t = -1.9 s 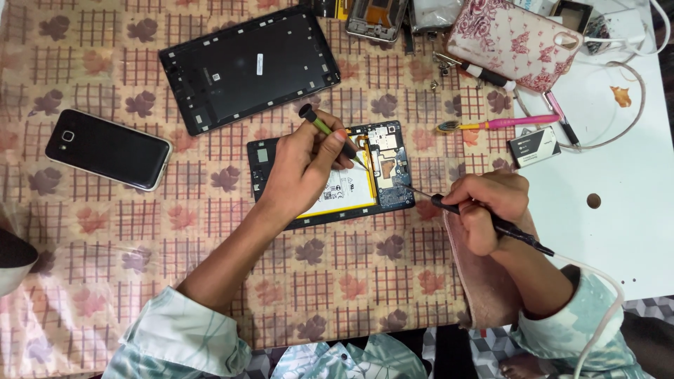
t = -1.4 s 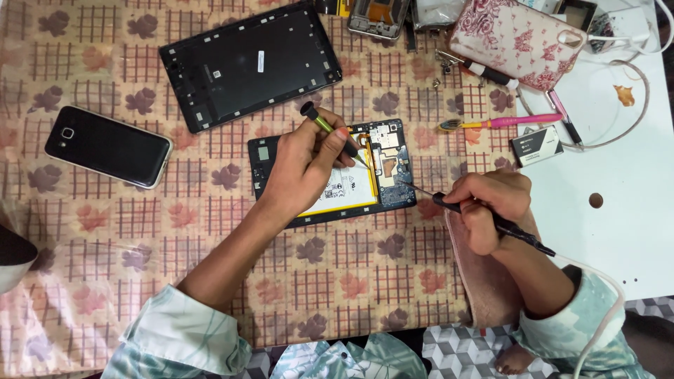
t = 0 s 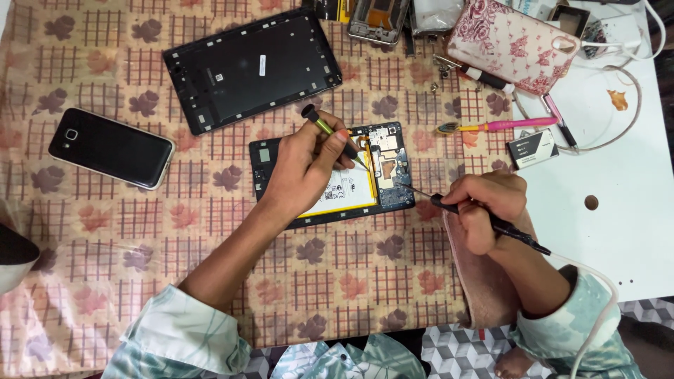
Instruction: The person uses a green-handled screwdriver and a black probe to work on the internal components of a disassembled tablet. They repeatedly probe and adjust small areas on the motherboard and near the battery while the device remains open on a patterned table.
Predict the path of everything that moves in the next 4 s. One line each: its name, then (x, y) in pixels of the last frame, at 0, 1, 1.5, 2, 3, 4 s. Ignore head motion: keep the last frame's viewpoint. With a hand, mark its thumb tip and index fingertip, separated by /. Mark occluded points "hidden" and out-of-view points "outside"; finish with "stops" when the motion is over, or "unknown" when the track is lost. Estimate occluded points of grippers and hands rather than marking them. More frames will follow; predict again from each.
black probe with white cord: (490, 222) (491, 223) (492, 219) (491, 218) (492, 217) (487, 159)
left hand: (342, 133)/(346, 138) (342, 133)/(346, 138) (343, 134)/(346, 138) (343, 134)/(346, 138) (344, 134)/(347, 138) (333, 120)/(338, 123)
right hand: (469, 206)/(456, 201) (470, 205)/(456, 201) (473, 205)/(457, 199) (472, 201)/(458, 199) (473, 201)/(460, 199) (454, 150)/(450, 156)

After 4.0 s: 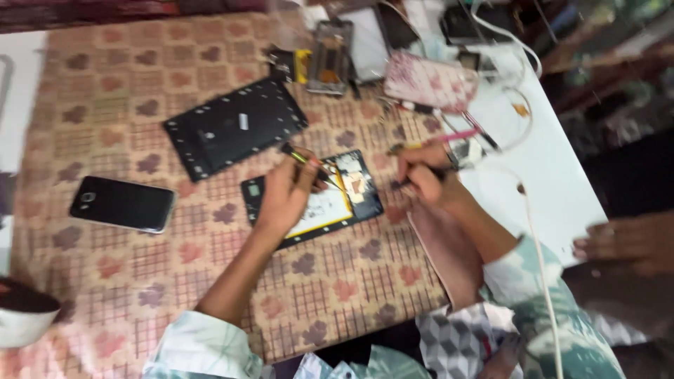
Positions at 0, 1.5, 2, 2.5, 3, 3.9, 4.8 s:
black probe with white cord: (432, 176) (441, 205) stops
left hand: (313, 160)/(317, 163) (317, 168)/(321, 171) (322, 166)/(326, 171) stops
right hand: (407, 172)/(406, 178) (421, 205)/(417, 202) stops

